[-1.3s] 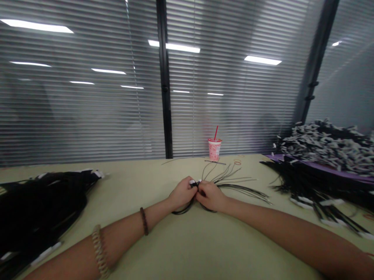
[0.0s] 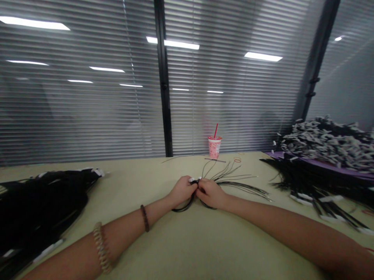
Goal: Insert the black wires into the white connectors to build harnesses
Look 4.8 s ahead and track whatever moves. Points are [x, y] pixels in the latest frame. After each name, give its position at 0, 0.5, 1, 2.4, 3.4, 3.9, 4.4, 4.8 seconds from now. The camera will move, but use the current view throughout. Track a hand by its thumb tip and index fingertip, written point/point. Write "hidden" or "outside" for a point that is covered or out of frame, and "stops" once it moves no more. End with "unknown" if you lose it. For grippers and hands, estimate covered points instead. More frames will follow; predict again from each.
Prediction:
black wire harness with white connectors: [195, 184] [194, 183] [195, 183] [195, 177] [196, 148] [203, 149] [201, 140] [194, 140]
left hand: [195, 186]/[195, 187] [194, 185]/[194, 186] [194, 185]/[194, 186] [196, 177]/[195, 180] [195, 139]/[186, 141] [205, 140]/[205, 145] [203, 127]/[206, 131] [197, 127]/[198, 133]
right hand: [198, 191]/[200, 195] [198, 190]/[198, 194] [198, 191]/[200, 194] [198, 178]/[201, 171] [198, 143]/[200, 140] [203, 142]/[204, 140] [205, 131]/[205, 129] [200, 128]/[200, 125]

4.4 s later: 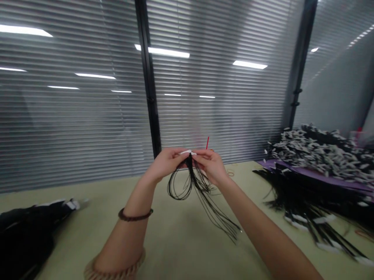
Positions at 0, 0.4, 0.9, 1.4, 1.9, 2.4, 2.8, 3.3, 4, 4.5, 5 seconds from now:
black wire harness with white connectors: [190, 166] [182, 170] [177, 173] [179, 179] [169, 168] [164, 165] [159, 168] [159, 168] [167, 160] [169, 160] [187, 166]
left hand: [192, 153]/[196, 155] [184, 155]/[186, 161] [181, 153]/[185, 162] [184, 159]/[186, 168] [169, 145]/[171, 150] [150, 137]/[155, 137] [149, 138]/[154, 139] [153, 139]/[158, 139] [151, 132]/[158, 134] [158, 137]/[165, 137] [189, 151]/[193, 156]
right hand: [195, 156]/[194, 152] [188, 156]/[189, 151] [190, 160]/[190, 153] [191, 165]/[190, 156] [188, 174]/[179, 162] [174, 199]/[164, 190] [187, 179]/[182, 180] [188, 190]/[183, 192] [172, 186]/[169, 190] [184, 180]/[183, 179] [189, 174]/[194, 181]

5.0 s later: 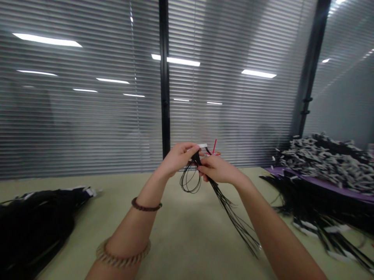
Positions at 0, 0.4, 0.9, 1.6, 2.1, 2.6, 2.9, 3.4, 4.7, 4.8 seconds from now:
black wire harness with white connectors: [197, 161] [197, 159] [197, 159] [195, 157] [193, 161] [194, 159] [192, 160] [189, 161] [191, 163] [192, 163]
left hand: [201, 147]/[204, 152] [198, 145]/[202, 149] [196, 142]/[199, 147] [193, 139]/[197, 141] [195, 142]/[199, 146] [194, 141]/[198, 145] [193, 140]/[196, 144] [191, 140]/[191, 145] [195, 145]/[197, 149] [195, 145]/[197, 148]
right hand: [199, 169]/[202, 176] [197, 168]/[205, 173] [201, 159]/[200, 171] [200, 161]/[195, 146] [198, 156]/[199, 166] [199, 160]/[203, 172] [198, 158]/[199, 167] [200, 160]/[202, 166] [204, 166]/[205, 164] [205, 165]/[205, 161]

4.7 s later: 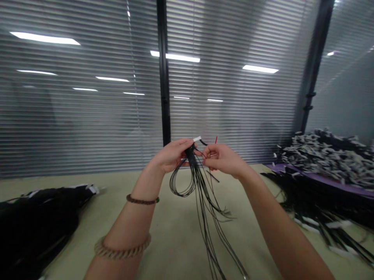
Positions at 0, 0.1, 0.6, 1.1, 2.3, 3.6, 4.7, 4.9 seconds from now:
black wire harness with white connectors: [192, 160] [192, 160] [190, 159] [188, 159] [193, 159] [196, 163] [181, 162] [188, 163]
left hand: [195, 142]/[197, 146] [195, 142]/[197, 145] [192, 142]/[194, 144] [188, 140]/[187, 144] [191, 144]/[193, 147] [198, 146]/[197, 152] [183, 139]/[187, 144] [190, 143]/[193, 146]
right hand: [204, 163]/[205, 161] [205, 162]/[205, 158] [229, 138]/[224, 139] [283, 110]/[276, 106] [199, 152]/[212, 161] [203, 152]/[204, 157] [222, 146]/[228, 152] [237, 137]/[245, 143]

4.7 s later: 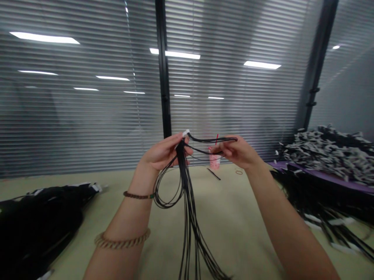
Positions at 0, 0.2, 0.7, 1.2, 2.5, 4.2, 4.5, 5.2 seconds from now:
black wire harness with white connectors: [182, 160] [189, 161] [190, 157] [195, 158] [184, 156] [184, 198] [178, 211] [183, 211]
left hand: [184, 137]/[188, 142] [190, 141]/[194, 144] [187, 136]/[190, 139] [195, 140]/[196, 143] [182, 139]/[183, 143] [187, 185]/[187, 192] [181, 192]/[183, 199] [183, 195]/[184, 199]
right hand: [223, 143]/[229, 149] [239, 134]/[246, 140] [220, 130]/[215, 140] [199, 151]/[198, 154] [248, 124]/[245, 120] [193, 180]/[192, 186] [188, 194]/[187, 201] [188, 197]/[187, 203]

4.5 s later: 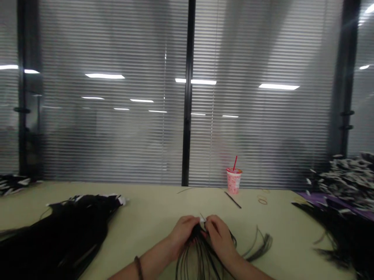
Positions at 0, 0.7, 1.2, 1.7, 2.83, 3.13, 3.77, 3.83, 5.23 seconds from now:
black wire harness with white connectors: [198, 237] [203, 238] [207, 242] [207, 246] [207, 256] [208, 254] [208, 246] [208, 244] [200, 229]
left hand: [201, 215]/[203, 223] [203, 218]/[204, 224] [205, 217]/[205, 227] [203, 219]/[203, 229] [210, 227]/[205, 236] [211, 227]/[205, 238] [206, 219]/[205, 226] [206, 217]/[205, 223] [201, 202]/[206, 210]
right hand: [208, 218]/[207, 226] [208, 221]/[206, 229] [217, 231]/[214, 236] [215, 234]/[214, 241] [211, 238]/[211, 243] [211, 237]/[210, 241] [225, 230]/[229, 237] [228, 220]/[231, 229] [225, 230]/[231, 224]

